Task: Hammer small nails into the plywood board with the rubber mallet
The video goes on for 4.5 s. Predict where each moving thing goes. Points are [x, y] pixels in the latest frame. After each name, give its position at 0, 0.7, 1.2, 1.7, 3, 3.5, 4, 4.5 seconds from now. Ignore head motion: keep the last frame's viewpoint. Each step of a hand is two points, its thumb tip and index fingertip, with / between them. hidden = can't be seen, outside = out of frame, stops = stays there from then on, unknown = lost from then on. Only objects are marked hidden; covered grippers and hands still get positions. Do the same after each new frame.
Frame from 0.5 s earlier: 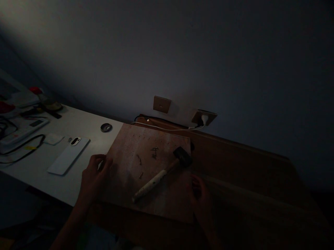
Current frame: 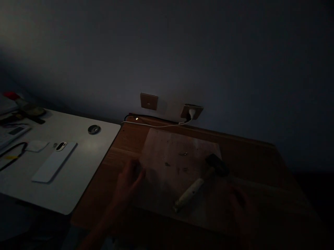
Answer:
plywood board: [181, 174] [198, 179] [199, 176] stops
rubber mallet with white grip: [204, 179] [204, 179] [204, 179] [213, 193] [228, 191] [224, 185] [220, 184] [227, 187]
small metal nail: hidden hidden hidden [203, 160] [213, 152] [214, 151] [214, 150] hidden
left hand: [143, 168]/[141, 165] [154, 169]/[156, 164] [180, 174]/[183, 174] [202, 165]/[201, 163] [210, 154]/[215, 154] [211, 156]/[216, 149] [211, 156]/[216, 148] [200, 166]/[200, 167]
right hand: [229, 190]/[229, 188] [241, 195]/[240, 193] [220, 192]/[216, 191] [217, 195]/[215, 189] [233, 191]/[229, 192] [229, 185]/[228, 179] [224, 185]/[223, 177] [230, 188]/[229, 182]

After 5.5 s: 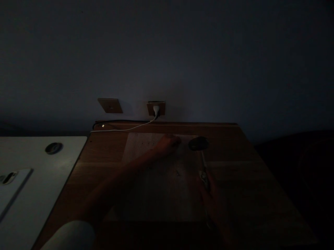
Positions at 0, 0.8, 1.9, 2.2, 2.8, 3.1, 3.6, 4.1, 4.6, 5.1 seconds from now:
rubber mallet with white grip: [203, 172] [192, 168] [198, 172] [199, 173] [189, 168] [185, 167] [188, 167] [190, 168] [188, 168] [187, 168]
small metal nail: hidden hidden [174, 147] [174, 142] [173, 141] [170, 141] hidden hidden hidden hidden
small metal nail: hidden hidden hidden hidden hidden hidden [169, 149] [165, 141] stops
left hand: [176, 145]/[179, 144] [176, 146]/[180, 136] [169, 153]/[171, 155] [170, 144]/[175, 143] [171, 146]/[174, 139] [169, 147]/[173, 136] [165, 152]/[169, 152] [162, 144]/[167, 141] [164, 144]/[167, 143] [165, 145]/[168, 144]
right hand: [198, 176]/[200, 168] [189, 170]/[190, 161] [194, 175]/[197, 168] [194, 175]/[196, 168] [185, 172]/[188, 163] [182, 170]/[183, 162] [184, 170]/[187, 162] [186, 171]/[189, 164] [184, 172]/[188, 164] [183, 171]/[187, 164]

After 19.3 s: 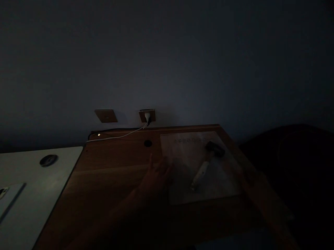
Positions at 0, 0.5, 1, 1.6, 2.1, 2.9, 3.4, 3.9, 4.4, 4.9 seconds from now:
plywood board: [198, 164] [157, 174] stops
small metal nail: [195, 140] [195, 140] [195, 140] [195, 140] [167, 143] hidden hidden hidden hidden hidden
left hand: [171, 180]/[176, 165] [117, 183]/[126, 172] [133, 150]/[139, 147] [136, 148]/[140, 146] [140, 147]/[143, 148] [143, 149]/[148, 149] [143, 143]/[144, 146] [150, 149]/[152, 148] [147, 140]/[146, 144] [147, 146]/[153, 149]

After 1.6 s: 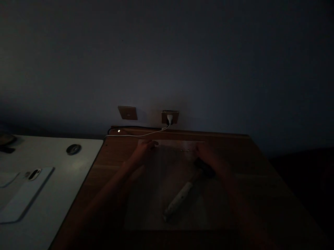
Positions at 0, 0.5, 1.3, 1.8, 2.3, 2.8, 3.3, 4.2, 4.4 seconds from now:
plywood board: [175, 181] [175, 181] [175, 181] [175, 181] [175, 181] [175, 181] [175, 181] [175, 180] [168, 182]
left hand: [153, 149]/[158, 147] [158, 149]/[161, 150] [161, 151]/[165, 151] [162, 144]/[162, 148] [168, 152]/[171, 151] [166, 142]/[165, 147] [167, 150]/[172, 153] [135, 191]/[136, 179] [123, 186]/[126, 181]
right hand: [195, 148]/[195, 151] [189, 150]/[187, 153] [177, 150]/[173, 151] [180, 147]/[175, 147] [178, 149]/[175, 149] [177, 150]/[173, 150] [177, 156]/[171, 155] [218, 187]/[218, 183] [212, 191]/[210, 186]

